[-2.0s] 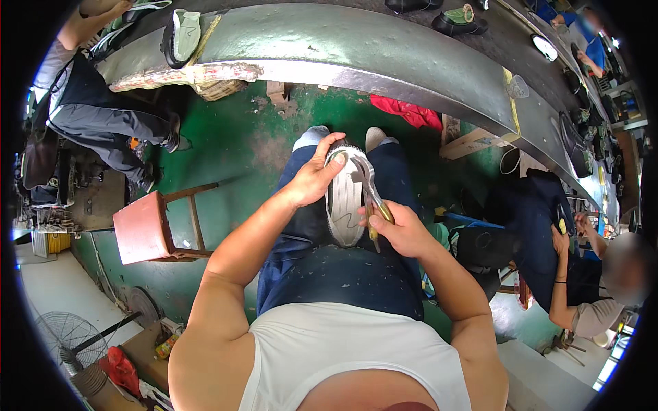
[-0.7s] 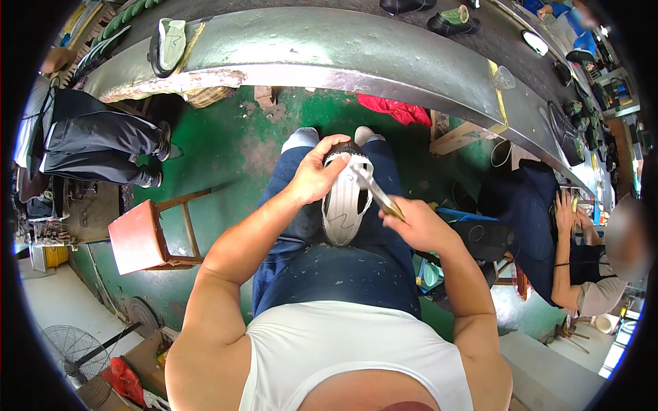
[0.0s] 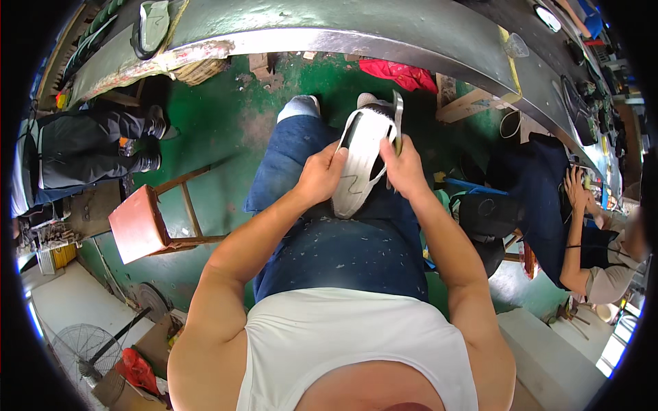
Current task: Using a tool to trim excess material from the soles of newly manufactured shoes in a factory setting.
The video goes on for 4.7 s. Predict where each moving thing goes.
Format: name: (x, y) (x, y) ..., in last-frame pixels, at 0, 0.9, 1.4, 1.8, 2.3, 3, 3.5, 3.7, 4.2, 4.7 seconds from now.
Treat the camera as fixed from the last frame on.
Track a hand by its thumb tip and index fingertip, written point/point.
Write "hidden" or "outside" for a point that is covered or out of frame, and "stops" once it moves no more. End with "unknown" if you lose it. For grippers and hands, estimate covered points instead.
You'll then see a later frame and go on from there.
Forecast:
metal lasting pliers: (396, 134) (385, 177) (367, 178) (382, 153) (384, 134) (397, 170) (418, 170) (394, 172) (393, 154) (385, 166)
black shoe with white insole: (362, 159) (379, 163) (364, 155) (368, 156) (366, 154) (369, 149) (358, 162) (363, 162) stops
left hand: (346, 153)/(348, 140) (357, 188)/(357, 155) (331, 143)/(341, 146) (355, 153)/(355, 130) (363, 163)/(372, 134) (344, 192)/(341, 146) (384, 122)/(371, 106) (357, 152)/(351, 149) (358, 131)/(361, 135) (374, 137)/(370, 131)
right hand: (381, 139)/(389, 140) (408, 190)/(406, 168) (375, 200)/(379, 189) (391, 171)/(396, 165) (390, 148)/(397, 150) (393, 191)/(393, 187) (411, 190)/(410, 182) (402, 200)/(400, 190) (403, 173)/(409, 174) (381, 182)/(379, 189)

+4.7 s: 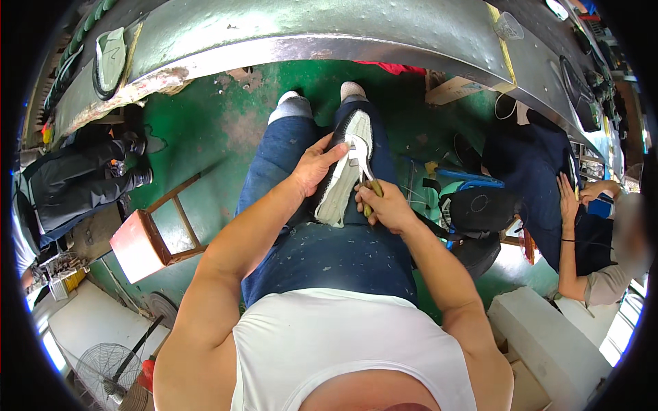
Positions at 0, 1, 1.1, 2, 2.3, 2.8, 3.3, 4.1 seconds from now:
metal lasting pliers: (365, 172) (388, 156) (393, 160) (373, 208) (363, 220) (385, 205) (366, 199) outside
black shoe with white insole: (343, 167) (346, 175) (345, 172) (350, 178) (347, 170) (347, 172) (352, 166) outside
left hand: (348, 144)/(347, 134) (357, 151)/(342, 139) (359, 152)/(346, 140) (354, 173)/(338, 140) (354, 177)/(332, 139) (339, 204)/(321, 161) (341, 210)/(324, 154) outside
right hand: (361, 189)/(360, 196) (391, 173)/(399, 183) (394, 180)/(401, 189) (386, 221)/(390, 212) (383, 233)/(385, 222) (392, 222)/(394, 225) (377, 216)/(385, 215) outside

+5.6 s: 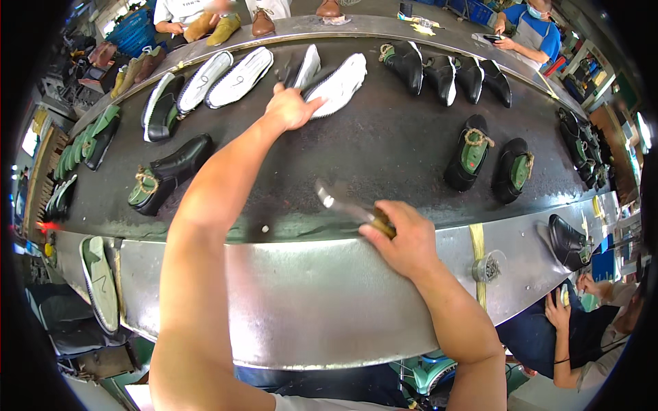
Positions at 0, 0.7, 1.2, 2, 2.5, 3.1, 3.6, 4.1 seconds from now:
metal lasting pliers: (355, 211) (359, 188) (367, 374) outside outside outside outside outside
black shoe with white insole: (337, 85) (231, 342) (243, 360) (321, 410) (312, 404) (310, 408) outside (317, 408)
black shoe with white insole: (302, 69) (160, 260) (177, 255) stops
left hand: (322, 101)/(295, 95) (224, 345)/(188, 293) (255, 365)/(227, 307) (323, 410)/(318, 385) (308, 406)/(301, 382) (299, 401)/(295, 381) (292, 409)/(288, 389) (307, 407)/(302, 390)
right hand: (364, 228)/(380, 206) (363, 210)/(380, 193) (345, 393)/(350, 377) outside/(319, 408) outside outside outside outside

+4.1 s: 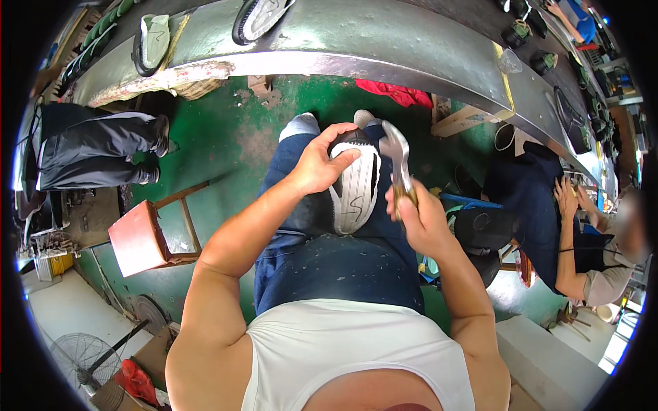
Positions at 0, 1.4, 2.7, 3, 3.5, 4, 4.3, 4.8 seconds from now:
metal lasting pliers: (399, 167) (375, 200) (381, 164) (377, 189) (407, 192) (393, 193) (387, 189) (378, 191)
black shoe with white insole: (355, 185) (369, 181) (362, 177) (362, 178) (361, 151) (360, 183) (366, 184) (361, 181)
left hand: (356, 154)/(357, 128) (353, 204)/(346, 170) (356, 196)/(357, 168) (352, 198)/(336, 170) (341, 178)/(349, 129) (355, 185)/(357, 172) (358, 178)/(351, 183) (356, 163)/(359, 154)
right hand: (391, 203)/(386, 197) (399, 211)/(397, 193) (388, 179)/(392, 174) (383, 201)/(390, 199) (400, 212)/(397, 206) (398, 219)/(396, 204) (397, 211)/(396, 210) (379, 206)/(385, 205)

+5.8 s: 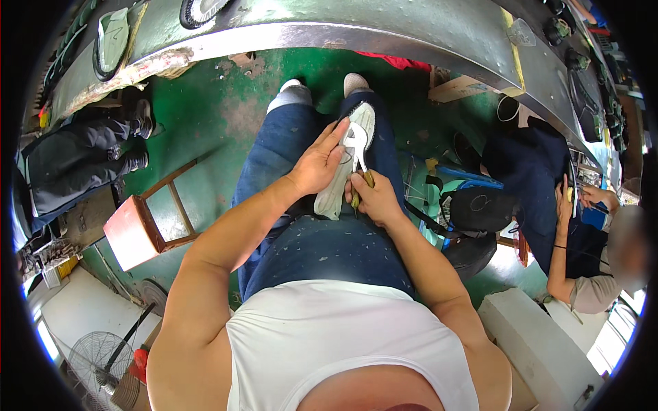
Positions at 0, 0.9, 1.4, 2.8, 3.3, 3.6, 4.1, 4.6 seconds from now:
metal lasting pliers: (359, 162) (367, 133) (355, 194) (374, 195) (384, 161) (394, 160) stops
black shoe with white insole: (344, 161) (347, 164) (346, 164) (349, 163) (345, 164) (365, 116) outside outside
left hand: (340, 148)/(345, 120) (343, 153)/(329, 128) (353, 155)/(350, 147) (336, 204)/(321, 154) (347, 154)/(331, 132) (375, 92)/(364, 80) outside outside
right hand: (353, 177)/(350, 186) (374, 153)/(383, 164) (375, 213)/(381, 196) (381, 223)/(384, 220) (385, 171)/(380, 182) (396, 168)/(382, 175) (405, 167)/(384, 175) (402, 165)/(383, 174)

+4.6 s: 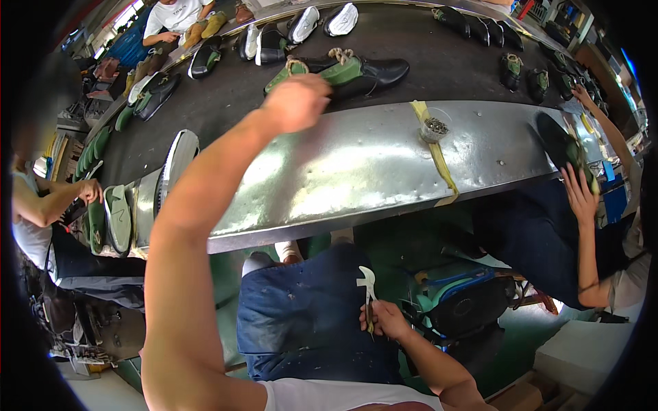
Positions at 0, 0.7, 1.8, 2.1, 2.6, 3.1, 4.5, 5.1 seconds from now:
metal lasting pliers: (368, 295) (362, 296) (328, 294) (320, 324) (327, 285) (317, 320) (333, 321) (314, 276)
black shoe with white insole: (177, 166) (183, 198) (292, 333) (293, 332) (295, 332) (299, 329) (295, 353) (309, 330)
left hand: (318, 100)/(317, 93) (196, 154)/(198, 128) (287, 311)/(282, 285) (284, 311)/(279, 281) (291, 314)/(280, 281) (296, 317)/(282, 280) (299, 366)/(280, 330) (304, 338)/(292, 313)
right hand: (375, 300)/(362, 310) (364, 304)/(357, 310) (322, 313)/(325, 302) (320, 343)/(325, 339) (324, 315)/(327, 306) (316, 338)/(318, 329) (319, 348)/(320, 332) (308, 300)/(317, 290)

